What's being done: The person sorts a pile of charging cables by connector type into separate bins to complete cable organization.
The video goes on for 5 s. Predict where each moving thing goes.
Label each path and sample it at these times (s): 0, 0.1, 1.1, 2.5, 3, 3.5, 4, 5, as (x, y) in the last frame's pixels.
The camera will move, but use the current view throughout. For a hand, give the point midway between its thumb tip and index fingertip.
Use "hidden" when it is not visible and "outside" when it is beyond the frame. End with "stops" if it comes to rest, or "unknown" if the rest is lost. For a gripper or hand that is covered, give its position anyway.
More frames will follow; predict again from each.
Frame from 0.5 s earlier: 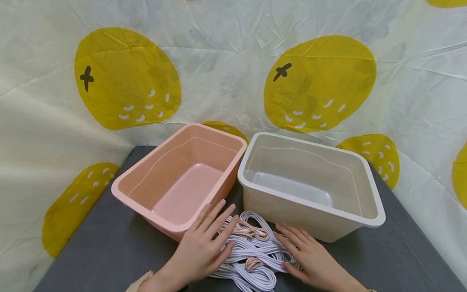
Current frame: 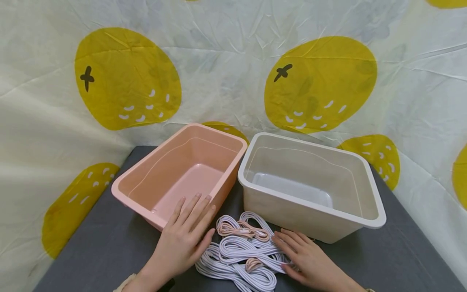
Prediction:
coiled white charging cable: (255, 251) (255, 251) (256, 252) (274, 243) (285, 237) (298, 226) (315, 207) (322, 154)
left hand: (218, 220) (215, 219) (206, 221) unknown
right hand: (280, 254) (280, 254) (271, 260) (291, 244) (304, 238) (319, 230) (341, 214) (344, 157)

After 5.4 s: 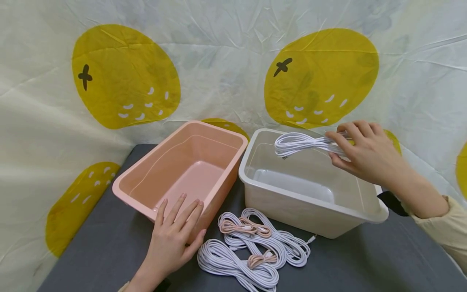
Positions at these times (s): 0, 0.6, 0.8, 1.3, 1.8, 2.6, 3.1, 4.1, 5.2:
coiled white charging cable: (316, 144) (309, 142) (309, 142) (297, 189) stops
left hand: (207, 219) (207, 219) (207, 219) (207, 219) (207, 219) (198, 215) stops
right hand: (335, 144) (320, 142) (319, 142) (318, 142) (324, 144) (335, 160) (334, 185) (281, 243) (257, 276)

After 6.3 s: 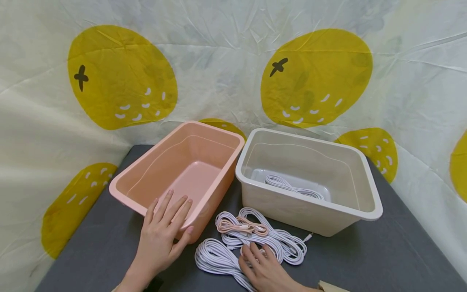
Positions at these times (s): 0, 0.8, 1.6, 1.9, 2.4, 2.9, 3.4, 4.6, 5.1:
coiled white charging cable: (234, 264) (234, 264) (234, 262) (234, 261) (236, 259) (245, 257) (254, 246) (274, 218) (295, 193)
right hand: (247, 266) (252, 276) (239, 268) (238, 266) (241, 265) (251, 256) (258, 248) (277, 219) (301, 198)

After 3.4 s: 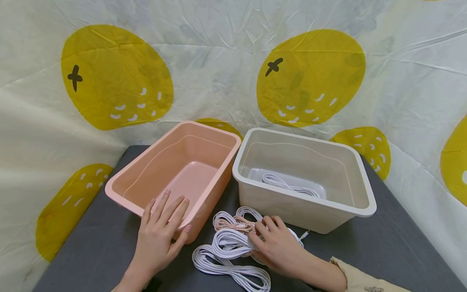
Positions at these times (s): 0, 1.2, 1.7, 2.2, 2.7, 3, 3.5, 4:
coiled white charging cable: (252, 244) (272, 216) (292, 191) (309, 166) (314, 151) (310, 144) (303, 143) (302, 144)
right hand: (256, 246) (274, 217) (297, 196) (317, 171) (319, 153) (315, 145) (305, 144) (305, 145)

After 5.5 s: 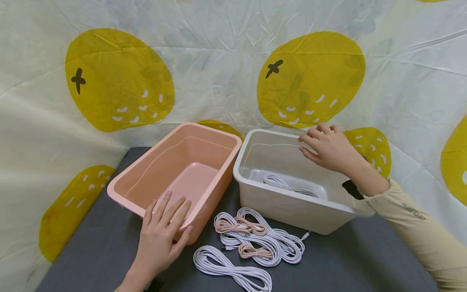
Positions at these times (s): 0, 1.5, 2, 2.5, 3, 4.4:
right hand: (306, 145) (305, 184) (285, 221) (267, 240) (252, 256) (239, 277)

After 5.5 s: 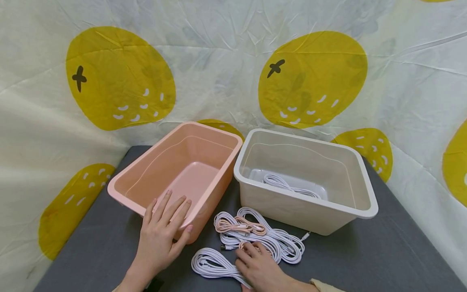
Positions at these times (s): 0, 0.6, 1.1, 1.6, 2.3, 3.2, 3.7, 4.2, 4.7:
coiled white charging cable: (232, 270) (238, 266) (242, 262) (248, 258) (258, 240) (278, 211) (293, 186) (309, 159) (316, 141)
right hand: (245, 277) (247, 270) (250, 264) (257, 259) (269, 241) (292, 213) (312, 188) (329, 162) (335, 145)

